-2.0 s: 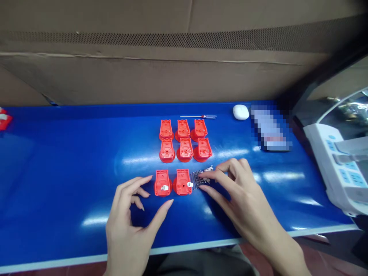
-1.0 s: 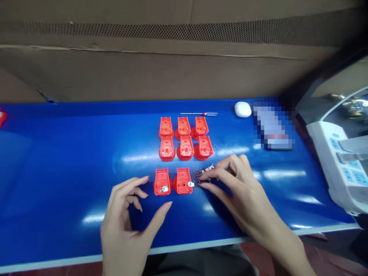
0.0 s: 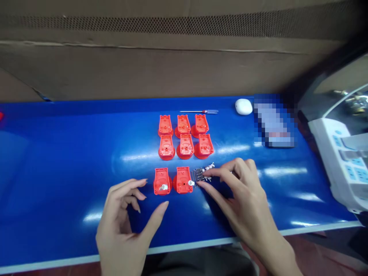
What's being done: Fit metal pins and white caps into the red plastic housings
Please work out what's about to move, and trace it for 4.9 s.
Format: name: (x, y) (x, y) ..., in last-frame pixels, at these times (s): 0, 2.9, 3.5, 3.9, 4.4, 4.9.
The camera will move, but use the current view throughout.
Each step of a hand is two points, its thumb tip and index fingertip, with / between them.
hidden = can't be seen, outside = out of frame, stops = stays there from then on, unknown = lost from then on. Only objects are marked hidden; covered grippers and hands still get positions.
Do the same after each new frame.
small metal spring: hidden (195, 225) (189, 224) (185, 218) hidden hidden
right hand: (205, 182)/(206, 174) (212, 259)/(202, 227) (203, 230)/(196, 229) (201, 217)/(194, 218) (205, 201)/(189, 187) (194, 200)/(183, 184)

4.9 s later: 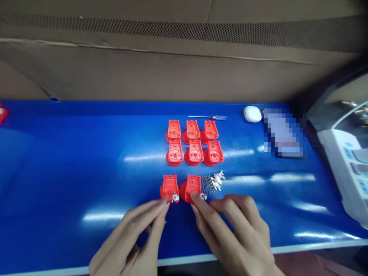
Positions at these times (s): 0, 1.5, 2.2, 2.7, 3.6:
red plastic housing with white cap: (170, 189) (167, 190) (149, 143) (153, 130) (156, 129)
red plastic housing with white cap: (191, 188) (189, 190) (157, 175) (154, 156) (154, 153)
right hand: (204, 210)/(194, 193) (204, 212)/(194, 199) (170, 186)/(161, 183) (165, 159)/(160, 162) (159, 155)/(157, 159)

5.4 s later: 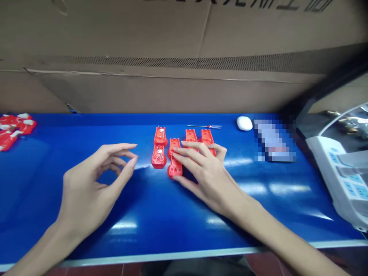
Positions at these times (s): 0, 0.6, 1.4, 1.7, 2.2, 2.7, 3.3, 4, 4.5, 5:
red plastic housing: (174, 147) (178, 193) (173, 190) (172, 190) (172, 191) (171, 189) stops
red plastic housing: (175, 169) (183, 228) (192, 186) stops
right hand: (175, 173)/(171, 156) (190, 238)/(182, 213) (198, 195)/(194, 176) (198, 194)/(194, 175) (196, 196)/(193, 175) (196, 199)/(193, 176) (206, 196)/(204, 173) (204, 193)/(201, 179) (202, 194)/(200, 181) (193, 231)/(196, 198)

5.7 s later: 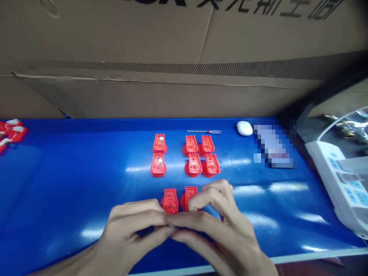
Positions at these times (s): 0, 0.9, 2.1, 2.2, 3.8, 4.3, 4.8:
red plastic housing: (190, 198) (190, 198) (190, 198) (190, 198) (217, 226) (209, 215) (207, 209)
thin metal pin: (173, 226) (200, 204) (212, 201) (211, 202) hidden hidden hidden
thin metal pin: (170, 226) (175, 222) (164, 203) hidden hidden hidden hidden
left hand: (173, 226)/(173, 235) (171, 217)/(184, 214) (163, 208)/(174, 201) unknown
right hand: (181, 231)/(169, 220) (209, 209)/(205, 207) (221, 207)/(212, 200) (209, 213)/(201, 195) (226, 242)/(241, 220) (218, 228)/(234, 207) (215, 224)/(225, 198)

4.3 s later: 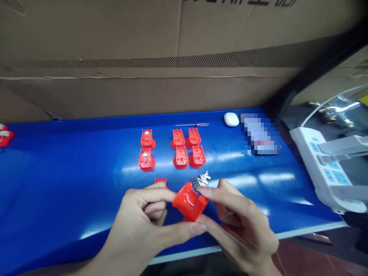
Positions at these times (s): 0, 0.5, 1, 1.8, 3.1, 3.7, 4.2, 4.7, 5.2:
red plastic housing: (190, 202) (188, 197) (172, 183) (168, 186) (169, 188) (170, 189) (170, 190) (170, 189) (176, 195)
thin metal pin: hidden hidden hidden (183, 191) (182, 190) (183, 190) (184, 189) (186, 193) (195, 209)
left hand: (205, 228)/(193, 222) (201, 218)/(186, 218) (180, 194)/(168, 198) (174, 200)/(157, 207) (177, 201)/(159, 208) (179, 201)/(159, 209) (180, 203)/(164, 207) (178, 202)/(153, 212) unknown
right hand: (197, 213)/(203, 190) (194, 209)/(197, 184) unknown

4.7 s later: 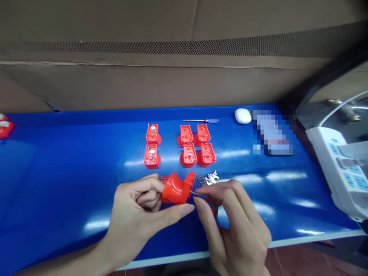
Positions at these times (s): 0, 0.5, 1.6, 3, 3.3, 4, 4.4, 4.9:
red plastic housing: (164, 180) (164, 180) (164, 180) (164, 180) (172, 191) (178, 204) (182, 200) (183, 194)
red plastic housing: (178, 189) (187, 197) (191, 188) stops
thin metal pin: (197, 195) (209, 214) (198, 191) stops
thin metal pin: hidden hidden hidden hidden (200, 222) (195, 221) (191, 209) (196, 210)
right hand: (200, 199)/(198, 197) (195, 215)/(202, 181) (196, 198)/(191, 176) unknown

